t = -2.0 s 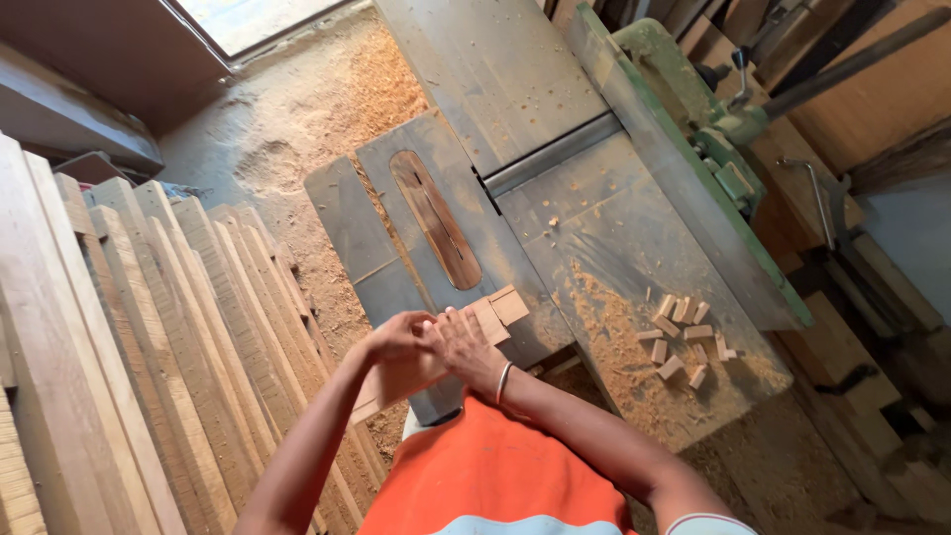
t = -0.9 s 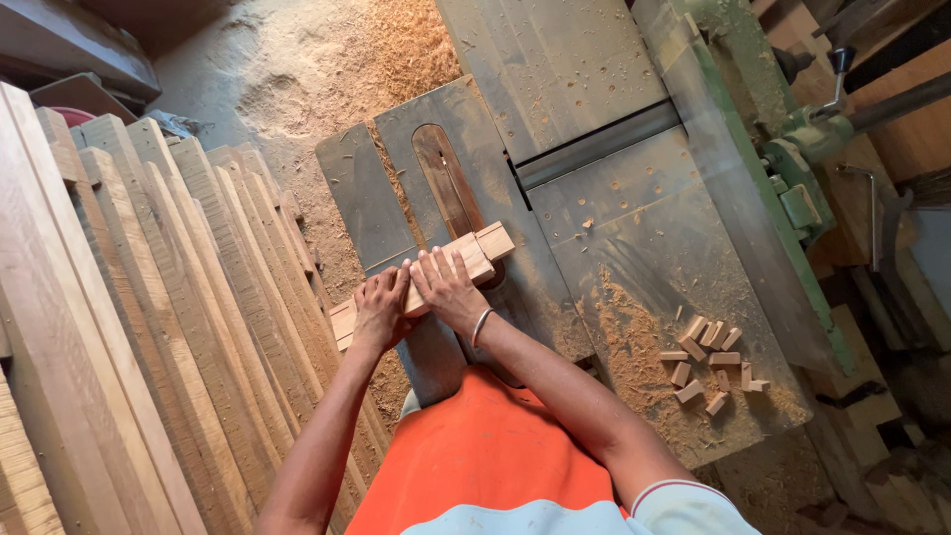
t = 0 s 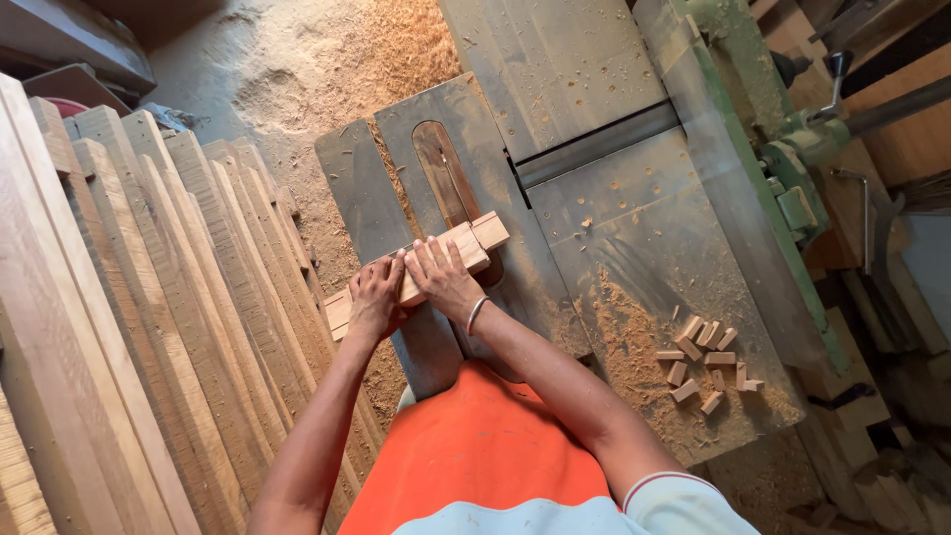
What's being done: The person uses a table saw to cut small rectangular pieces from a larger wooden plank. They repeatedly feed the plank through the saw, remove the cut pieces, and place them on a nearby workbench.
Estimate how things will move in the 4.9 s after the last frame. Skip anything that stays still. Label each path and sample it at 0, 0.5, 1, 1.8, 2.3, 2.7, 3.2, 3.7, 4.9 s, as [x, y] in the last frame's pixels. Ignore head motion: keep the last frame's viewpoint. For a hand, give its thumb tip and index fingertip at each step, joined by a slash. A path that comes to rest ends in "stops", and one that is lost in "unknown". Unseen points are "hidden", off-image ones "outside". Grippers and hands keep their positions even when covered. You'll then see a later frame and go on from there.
wooden plank with notched ends: [416, 276] [419, 278] [439, 388] [456, 398] [410, 292] [433, 340] [429, 304] [424, 282] [419, 268]
small rectangular wood offcut: hidden hidden hidden [570, 370] [673, 353] stops
left hand: [409, 319]/[398, 251] [408, 317]/[402, 253] [406, 407]/[421, 383] [419, 412]/[449, 391] [434, 328]/[446, 303] [452, 363]/[473, 371] [410, 347]/[402, 289] [412, 320]/[397, 266] [406, 310]/[393, 250]
right hand: [424, 275]/[405, 250] [426, 277]/[408, 250] [546, 350]/[535, 320] [595, 356]/[582, 370] [521, 360]/[548, 320] [452, 359]/[431, 316] [427, 309]/[408, 284] [424, 287]/[403, 261] [425, 277]/[400, 245]

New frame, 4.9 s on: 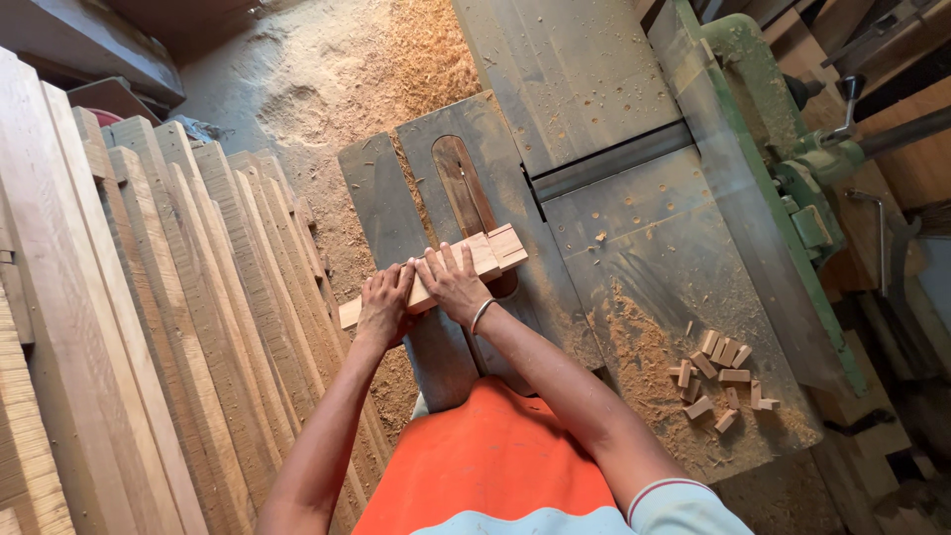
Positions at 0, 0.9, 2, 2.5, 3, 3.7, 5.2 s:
wooden plank with notched ends: [434, 278] [469, 379] [468, 351] [462, 320] [443, 301] [436, 294] [433, 279]
small rectangular wood offcut: hidden [569, 344] [730, 326] stops
left hand: [419, 319]/[409, 260] [423, 411]/[443, 384] [446, 369]/[454, 353] [447, 366]/[435, 305] [427, 342]/[415, 283] [421, 338]/[407, 275] [419, 324]/[404, 259]
right hand: [439, 287]/[416, 255] [573, 357]/[571, 335] [525, 373]/[547, 318] [446, 340]/[439, 311] [430, 312]/[425, 281] [422, 305]/[418, 272] [418, 296]/[413, 256]

